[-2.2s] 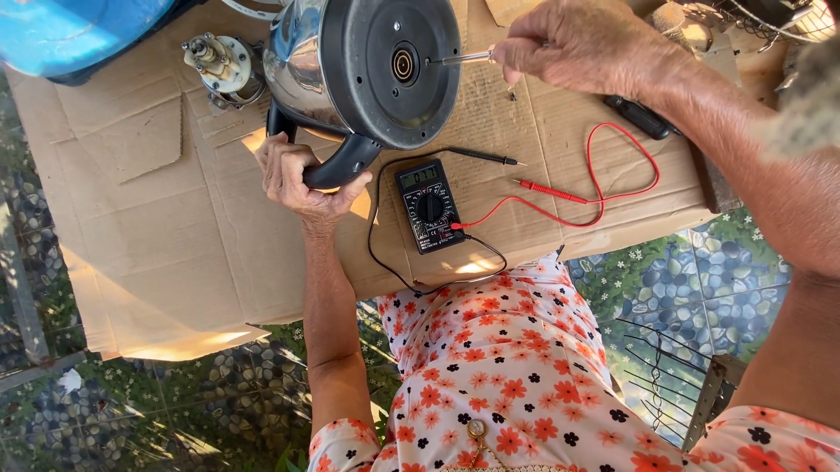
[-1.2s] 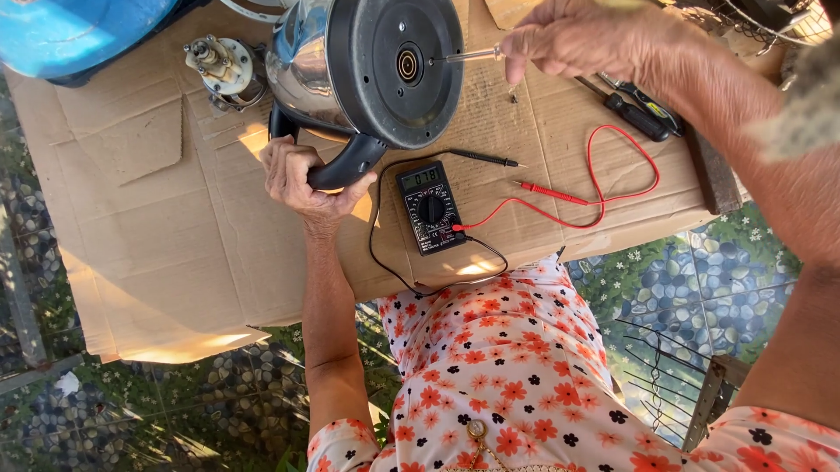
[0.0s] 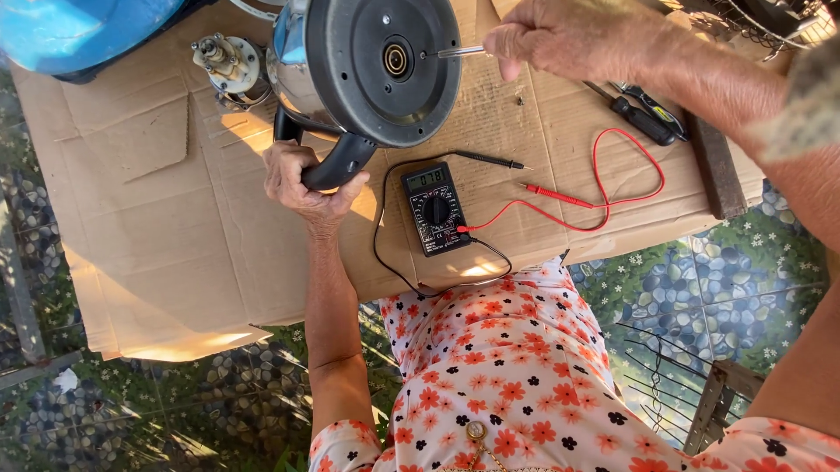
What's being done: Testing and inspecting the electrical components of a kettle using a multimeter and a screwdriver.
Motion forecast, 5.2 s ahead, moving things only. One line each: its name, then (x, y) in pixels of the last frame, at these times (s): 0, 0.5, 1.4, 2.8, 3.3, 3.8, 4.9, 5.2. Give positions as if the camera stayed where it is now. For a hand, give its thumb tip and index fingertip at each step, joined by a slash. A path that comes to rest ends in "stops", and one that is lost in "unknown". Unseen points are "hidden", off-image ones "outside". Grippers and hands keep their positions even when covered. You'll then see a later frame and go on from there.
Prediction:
steel electric kettle with black base: (364, 68) (365, 67) (366, 72) (356, 70) (359, 69) (363, 71) (363, 97) (375, 107)
clear-handled tester screwdriver: (478, 50) (468, 44) (443, 55) (470, 39) (463, 47) (472, 46) (474, 86) (486, 97)
left hand: (365, 174)/(315, 166) (373, 175)/(321, 171) (373, 178)/(322, 173) (359, 176)/(312, 168) (362, 177)/(313, 170) (368, 178)/(319, 170) (389, 196)/(335, 203) (399, 195)/(348, 208)
right hand: (486, 40)/(510, 82) (480, 45)/(520, 51) (492, 40)/(498, 49) (486, 36)/(531, 52) (483, 45)/(525, 57) (487, 35)/(512, 70) (484, 97)/(516, 76) (493, 103)/(540, 99)

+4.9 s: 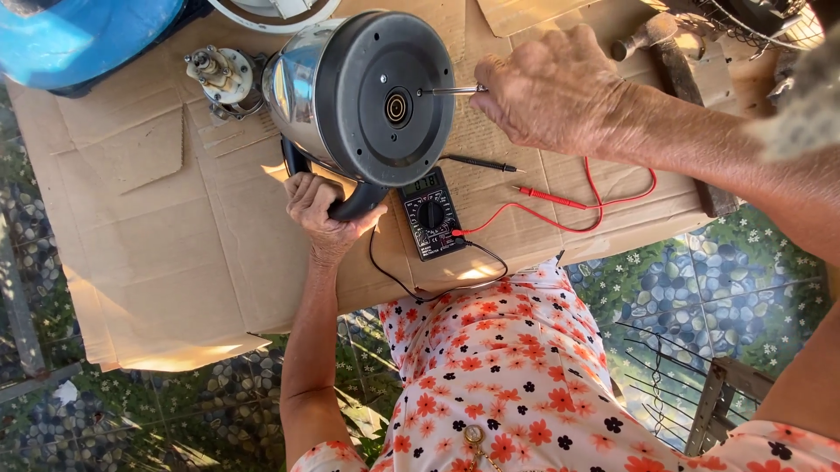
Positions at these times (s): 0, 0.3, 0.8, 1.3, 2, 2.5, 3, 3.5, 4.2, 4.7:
steel electric kettle with black base: (358, 104) (370, 113) (360, 106) (351, 105) (358, 123) (358, 124) (361, 126) (364, 121) (372, 119) (365, 116)
clear-handled tester screwdriver: (467, 90) (479, 101) (454, 98) (426, 58) (469, 114) (461, 131) (459, 134) (471, 122) (472, 113) (452, 114)
left hand: (386, 201)/(333, 209) (396, 199)/(346, 213) (380, 200)/(332, 212) (361, 202)/(325, 202) (381, 199)/(334, 207) (383, 200)/(338, 207) (384, 204)/(339, 209) (392, 196)/(343, 203) (408, 195)/(357, 202) (400, 194)/(347, 204)
right hand: (477, 102)/(508, 80) (487, 107)/(532, 102) (522, 71)/(512, 87) (419, 97)/(420, 63) (490, 127)/(487, 131) (477, 144)/(480, 139) (475, 145)/(476, 139) (487, 122)/(484, 112) (476, 126)/(528, 119) (507, 109)/(508, 127)

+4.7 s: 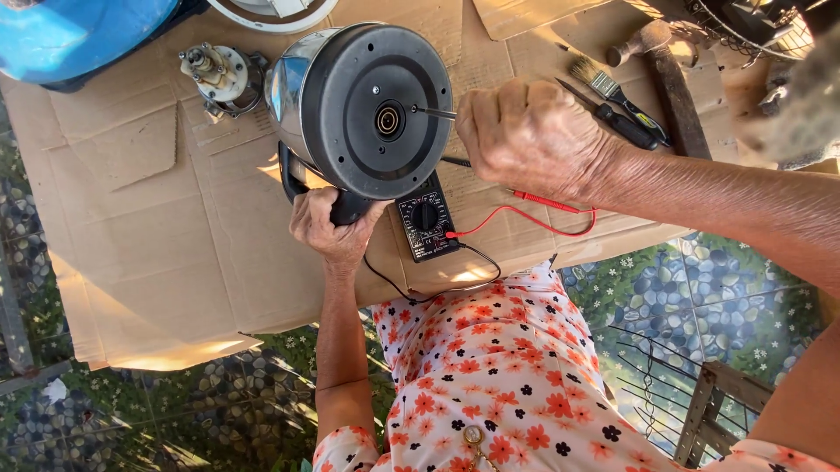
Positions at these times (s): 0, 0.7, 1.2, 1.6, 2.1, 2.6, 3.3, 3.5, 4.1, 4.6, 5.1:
clear-handled tester screwdriver: (446, 114) (433, 99) (428, 101) (444, 98) (451, 87) (468, 98) (477, 91) (475, 95) (473, 102) (476, 96) (478, 90)
left hand: (393, 193)/(340, 202) (383, 188)/(331, 196) (387, 187)/(337, 197) (398, 187)/(346, 194) (398, 184)/(347, 194) (403, 183)/(353, 194) (399, 184)/(348, 193) (399, 183)/(348, 193) (400, 184)/(349, 193) (401, 184)/(350, 193) (414, 178)/(362, 188)
right hand: (502, 110)/(503, 128) (486, 82)/(486, 106) (471, 95)/(481, 115) (491, 78)/(496, 111) (477, 67)/(499, 82) (480, 94)/(489, 70) (506, 97)/(513, 86) (503, 99)/(511, 94) (498, 105)/(504, 104) (498, 105)/(509, 90) (490, 82)/(528, 86)

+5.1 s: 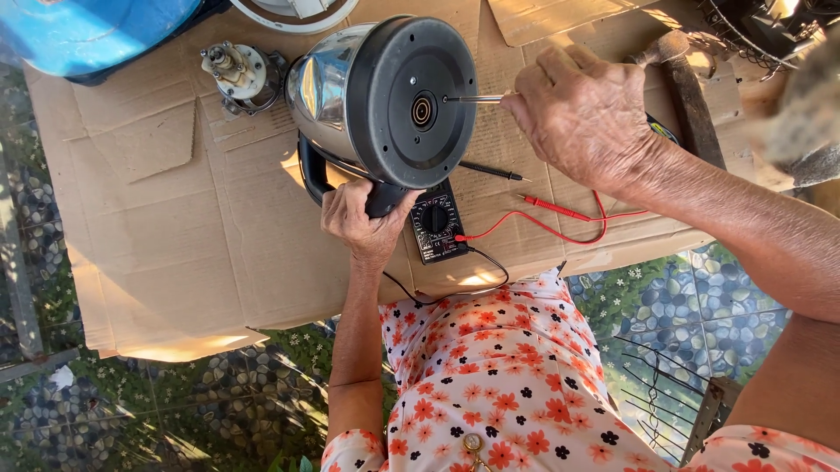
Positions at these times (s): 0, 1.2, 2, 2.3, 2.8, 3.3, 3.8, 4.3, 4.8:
clear-handled tester screwdriver: (491, 98) (505, 97) (520, 99) (524, 100) (523, 104) (501, 89) (519, 116) stops
left hand: (424, 184)/(373, 192) (441, 179)/(391, 187) (447, 174)/(399, 184) stops
right hand: (503, 91)/(541, 96) (514, 94)/(536, 95) (524, 105)/(538, 95) (530, 105)/(542, 88) (545, 118)/(540, 98) (482, 102)/(486, 98) (525, 135)/(517, 113) (531, 129)/(531, 136) (530, 129)/(531, 131)

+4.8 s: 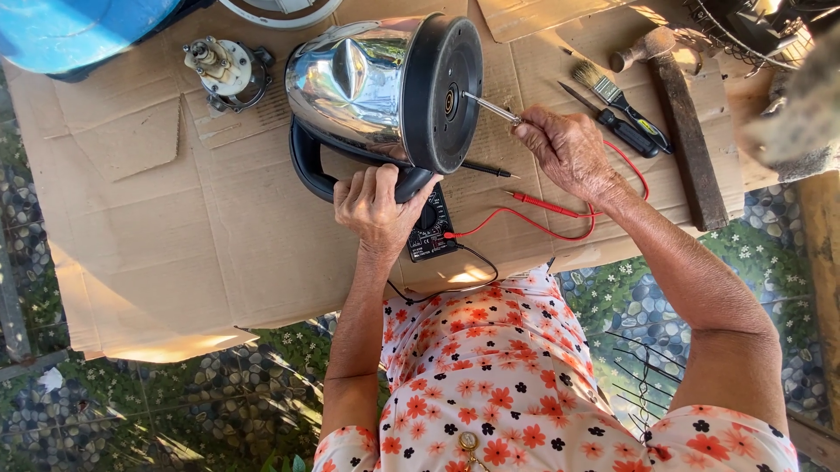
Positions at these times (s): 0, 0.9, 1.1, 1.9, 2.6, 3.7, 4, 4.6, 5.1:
clear-handled tester screwdriver: (507, 115) (527, 101) (528, 104) (512, 102) (526, 97) (491, 77) (535, 79) (561, 63) (495, 110)
left hand: (437, 172)/(395, 180) (443, 166)/(397, 177) (443, 166)/(398, 177) (445, 163)/(399, 176) (445, 165)/(399, 176) (446, 164)/(402, 173) (447, 163)/(403, 174) (445, 163)/(398, 177) (414, 175)/(362, 187)
right hand: (520, 126)/(521, 129) (531, 108)/(543, 95) (528, 110)/(543, 95) (523, 107)/(536, 96) (537, 113)/(543, 93) (491, 108)/(486, 103) (536, 103)/(530, 103) (566, 90)/(549, 83) (514, 122)/(517, 116)

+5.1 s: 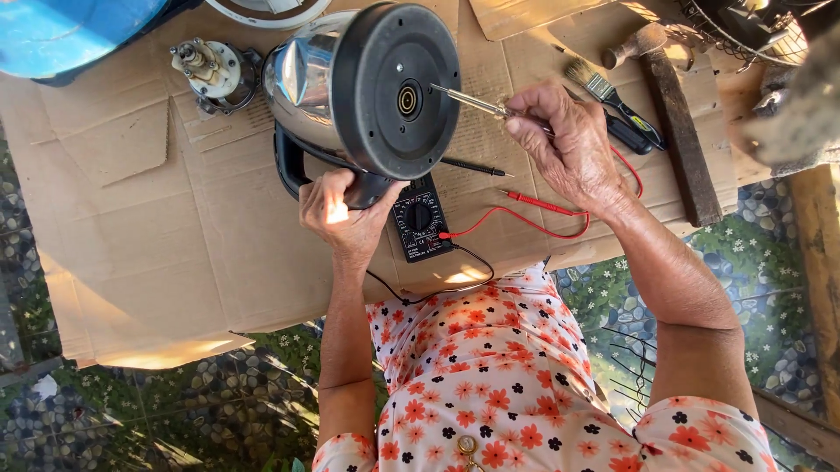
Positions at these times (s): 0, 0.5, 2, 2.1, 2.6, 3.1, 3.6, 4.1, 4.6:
clear-handled tester screwdriver: (488, 108) (458, 95) (448, 84) (444, 81) (455, 75) (452, 66) (474, 66) (485, 70) (486, 75)
left hand: (409, 174)/(357, 187) (400, 184)/(348, 191) (392, 186)/(337, 192) (392, 186)/(338, 193) (397, 184)/(344, 191) (402, 180)/(348, 186) (407, 177)/(357, 182) (415, 175)/(363, 181) (421, 172)/(367, 180)
right hand: (508, 119)/(511, 113) (478, 105)/(479, 94) (494, 63)/(500, 69) (486, 59)/(493, 67) (468, 63)/(506, 79) (481, 49)/(502, 76) (494, 52)/(512, 55) (500, 79)/(513, 66) (499, 81)/(509, 72)

